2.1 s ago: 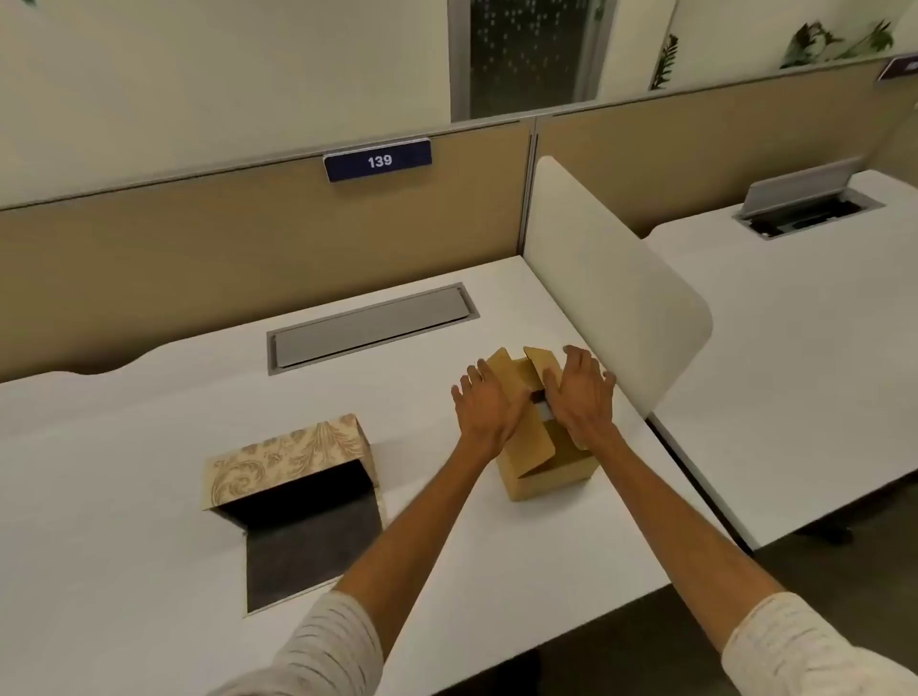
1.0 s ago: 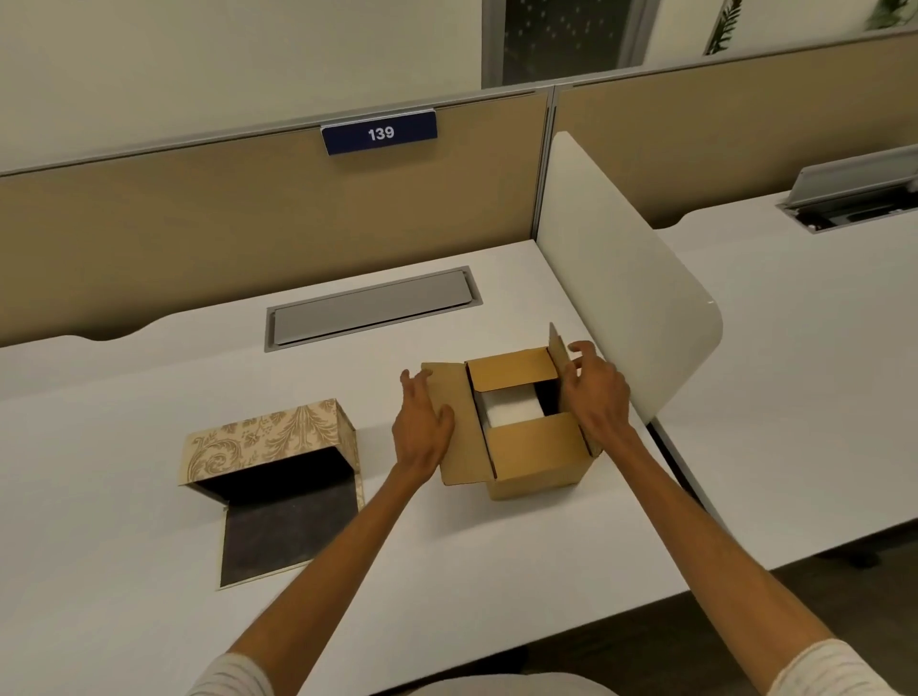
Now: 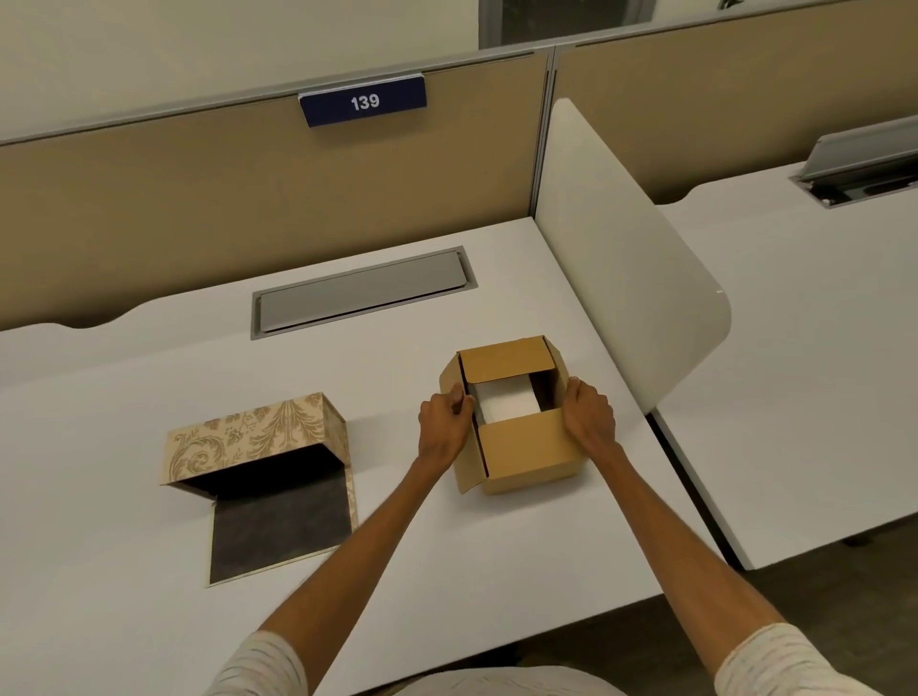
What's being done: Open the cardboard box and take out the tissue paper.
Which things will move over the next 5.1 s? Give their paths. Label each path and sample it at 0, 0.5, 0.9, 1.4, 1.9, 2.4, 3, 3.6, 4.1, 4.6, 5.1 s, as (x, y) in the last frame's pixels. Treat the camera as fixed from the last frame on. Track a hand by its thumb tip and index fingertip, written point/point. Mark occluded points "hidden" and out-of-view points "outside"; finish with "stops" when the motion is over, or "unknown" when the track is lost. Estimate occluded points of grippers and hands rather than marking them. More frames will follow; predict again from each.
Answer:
left hand: (464, 397)/(460, 418) (467, 359)/(466, 356) (474, 347)/(472, 324) (461, 360)/(470, 336) (459, 360)/(472, 353) (460, 361)/(472, 340) (515, 380)/(467, 356) (519, 371)/(464, 384) (518, 371)/(467, 389) (521, 368)/(516, 386) (511, 331)/(509, 346)
right hand: (577, 382)/(566, 402) (551, 394)/(551, 402) (536, 403)/(536, 407) (554, 496)/(546, 457) (546, 475)/(548, 468) (544, 475)/(548, 467) (513, 427)/(538, 411) (499, 431)/(518, 430) (501, 428)/(508, 435) (490, 413)/(498, 423) (485, 385)/(502, 391)

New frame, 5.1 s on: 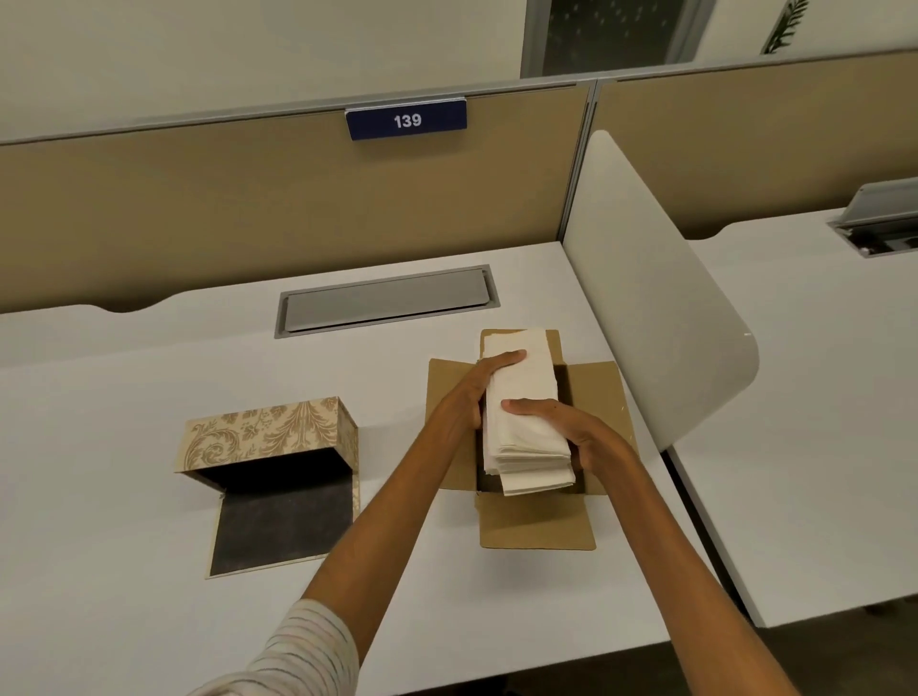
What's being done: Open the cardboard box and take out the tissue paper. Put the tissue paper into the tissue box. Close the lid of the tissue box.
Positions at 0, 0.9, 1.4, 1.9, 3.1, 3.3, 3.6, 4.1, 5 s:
stack of white tissue paper: (525, 408) (207, 452) (109, 506) (139, 550) (160, 513) (153, 515) (140, 520) (113, 524) outside
beige floral tissue box: (275, 472) (275, 472) (275, 472) (275, 472) (275, 472) (275, 472) (275, 472) (275, 472) (249, 460)
left hand: (532, 355)/(528, 369) (223, 417)/(226, 418) (117, 493)/(168, 480) (207, 518)/(226, 517) (198, 489)/(224, 486) (201, 489)/(203, 489) (202, 491)/(213, 495) (201, 486)/(211, 500) (213, 436)/(197, 400)
right hand: (501, 406)/(517, 414) (305, 411)/(330, 413) (260, 466)/(271, 458) (286, 474)/(295, 490) (342, 451)/(358, 461) (330, 456)/(353, 460) (316, 465)/(350, 463) (316, 469)/(341, 464) (263, 438)/(284, 390)

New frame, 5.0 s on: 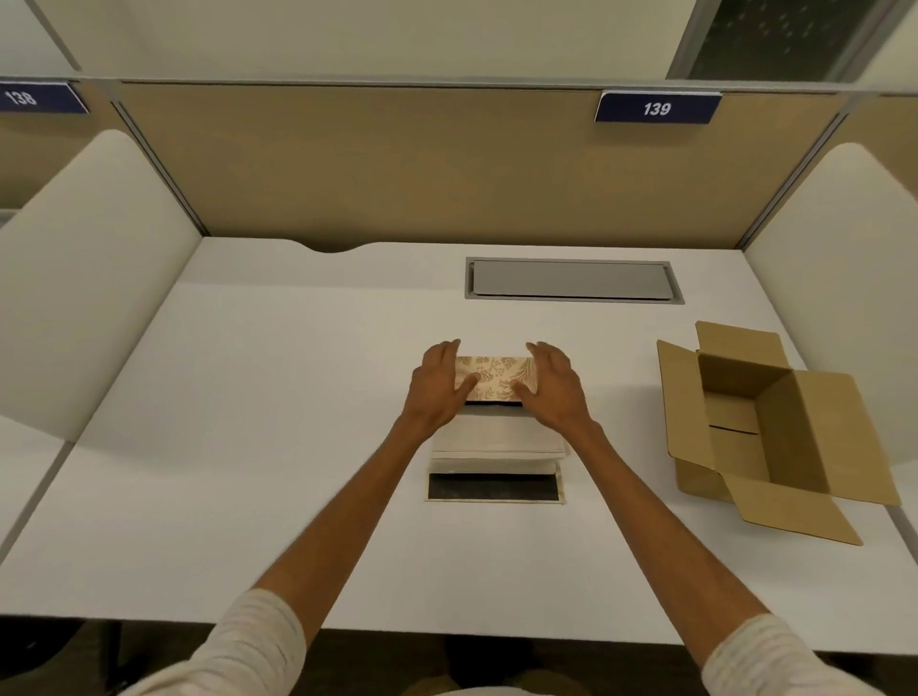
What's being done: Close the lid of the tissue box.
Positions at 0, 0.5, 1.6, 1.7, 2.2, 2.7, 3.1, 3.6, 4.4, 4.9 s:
beige floral tissue box: (496, 402) (494, 404) (496, 431) (495, 434) (496, 436) (497, 438) stops
left hand: (475, 373)/(455, 340) (479, 386)/(455, 354) (480, 442)/(453, 408) (476, 445)/(453, 415) (475, 506)/(455, 415) (471, 513)/(460, 426) (471, 514)/(457, 434) (483, 505)/(452, 440) (485, 502)/(452, 451) (483, 495)/(451, 441)
right hand: (515, 384)/(533, 345) (510, 387)/(525, 351) (511, 441)/(529, 405) (513, 448)/(528, 413) (514, 453)/(527, 417) (514, 470)/(523, 430) (516, 479)/(524, 439) (508, 490)/(521, 437) (515, 493)/(522, 446) (514, 501)/(518, 441)

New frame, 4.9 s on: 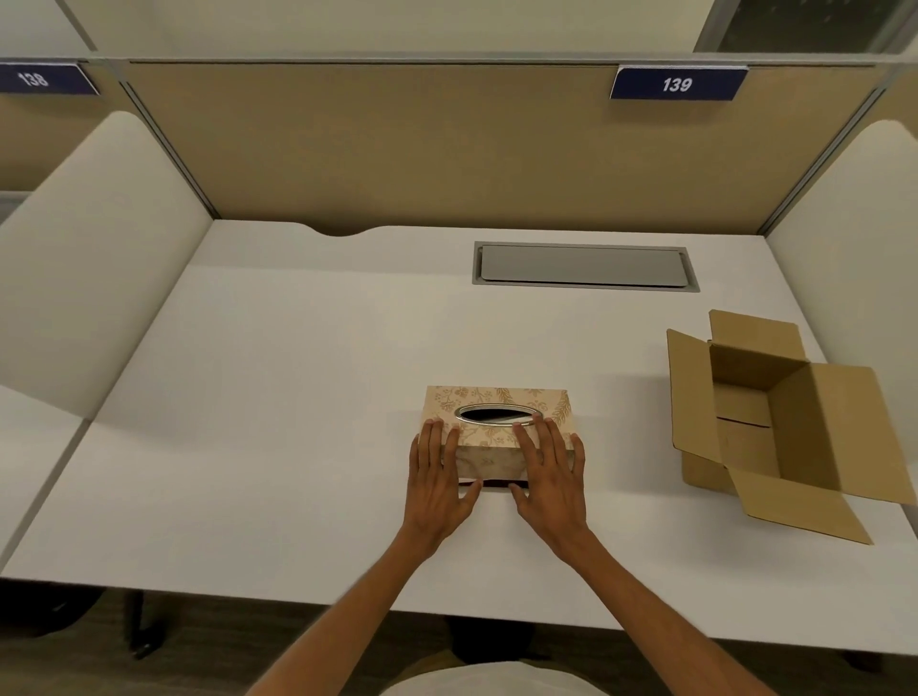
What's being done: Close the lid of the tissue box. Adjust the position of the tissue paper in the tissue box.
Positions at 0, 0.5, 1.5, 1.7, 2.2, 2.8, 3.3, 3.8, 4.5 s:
stack of white tissue paper: (487, 469) (487, 469) (500, 426) (501, 425) (500, 426) (502, 432) (495, 454) (497, 493) (493, 493)
beige floral tissue box: (496, 432) (495, 423) (496, 392) stops
left hand: (483, 481)/(452, 428) (471, 484)/(410, 425) (446, 437)/(430, 426) (449, 427)/(424, 427) (469, 410)/(441, 428) (470, 437)/(455, 438) (458, 495)/(429, 456) (459, 541)/(420, 449) (461, 540)/(425, 443)
right hand: (514, 488)/(520, 429) (529, 467)/(519, 405) (520, 391)/(515, 335) (521, 395)/(517, 333) (520, 405)/(555, 423) (520, 443)/(536, 435) (523, 493)/(538, 444) (524, 545)/(544, 472) (510, 544)/(525, 492)

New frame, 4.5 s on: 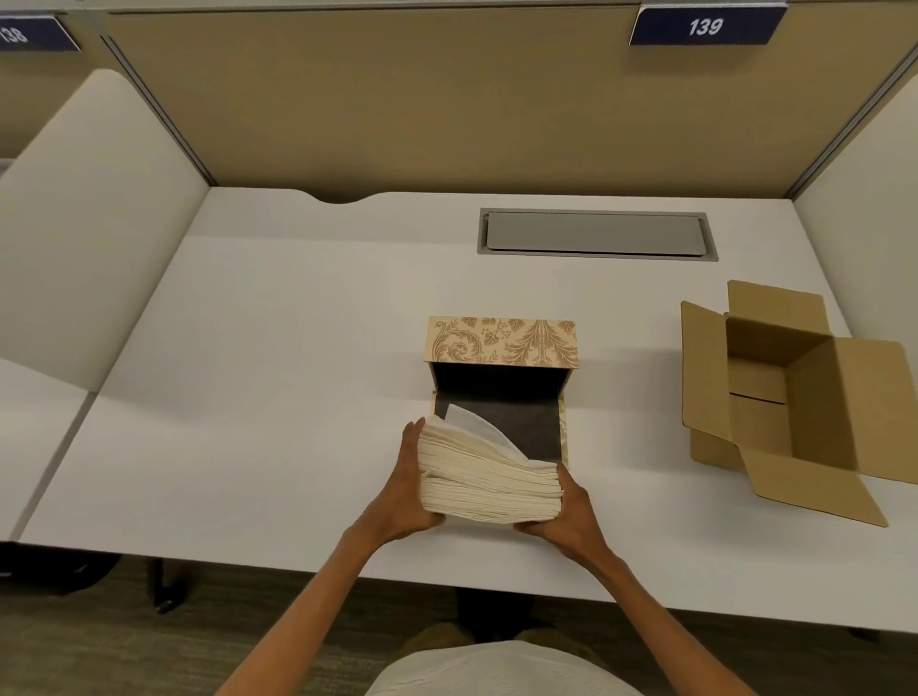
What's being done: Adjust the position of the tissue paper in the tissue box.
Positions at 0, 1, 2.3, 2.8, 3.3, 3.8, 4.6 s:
stack of white tissue paper: (489, 475) (497, 488) (503, 453) (497, 400) stops
left hand: (461, 515)/(425, 419) (478, 515)/(482, 459) (460, 450)/(452, 435) (441, 384)/(442, 392) (437, 385)/(432, 394) (435, 382)/(441, 394) (421, 372)/(403, 361)
right hand: (511, 520)/(527, 468) (507, 522)/(505, 445) (549, 455)/(563, 429) (547, 390)/(554, 391) (556, 390)/(561, 392) (561, 391)/(568, 385) (577, 380)/(581, 366)

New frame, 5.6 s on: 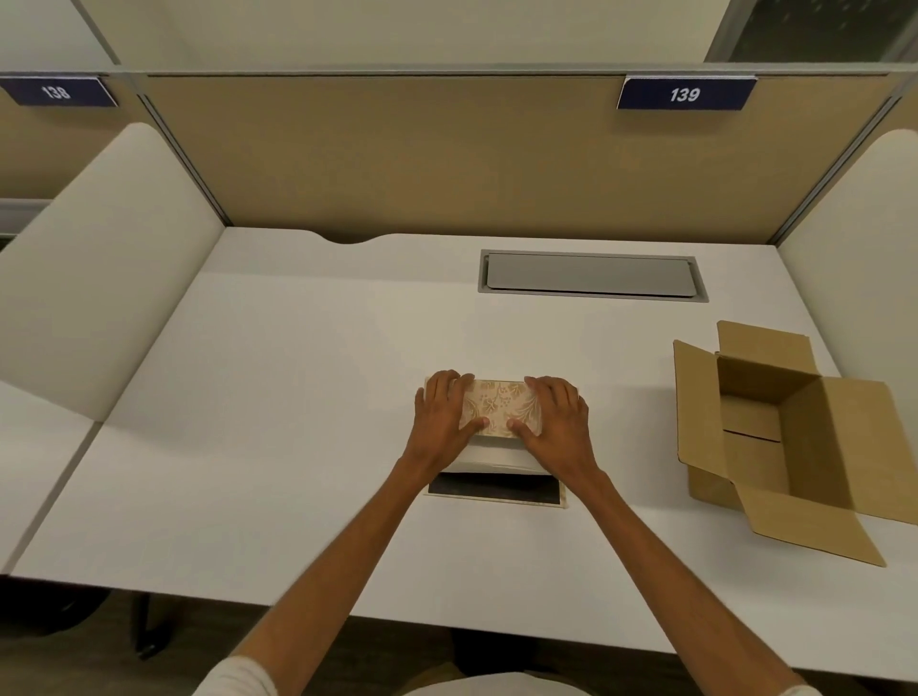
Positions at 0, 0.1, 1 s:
beige floral tissue box: (501, 418) (500, 423) (499, 454)
left hand: (487, 420)/(467, 380) (483, 429)/(466, 389) (459, 504)/(459, 466)
right hand: (511, 422)/(530, 383) (512, 431)/(529, 392) (528, 514)/(530, 469)

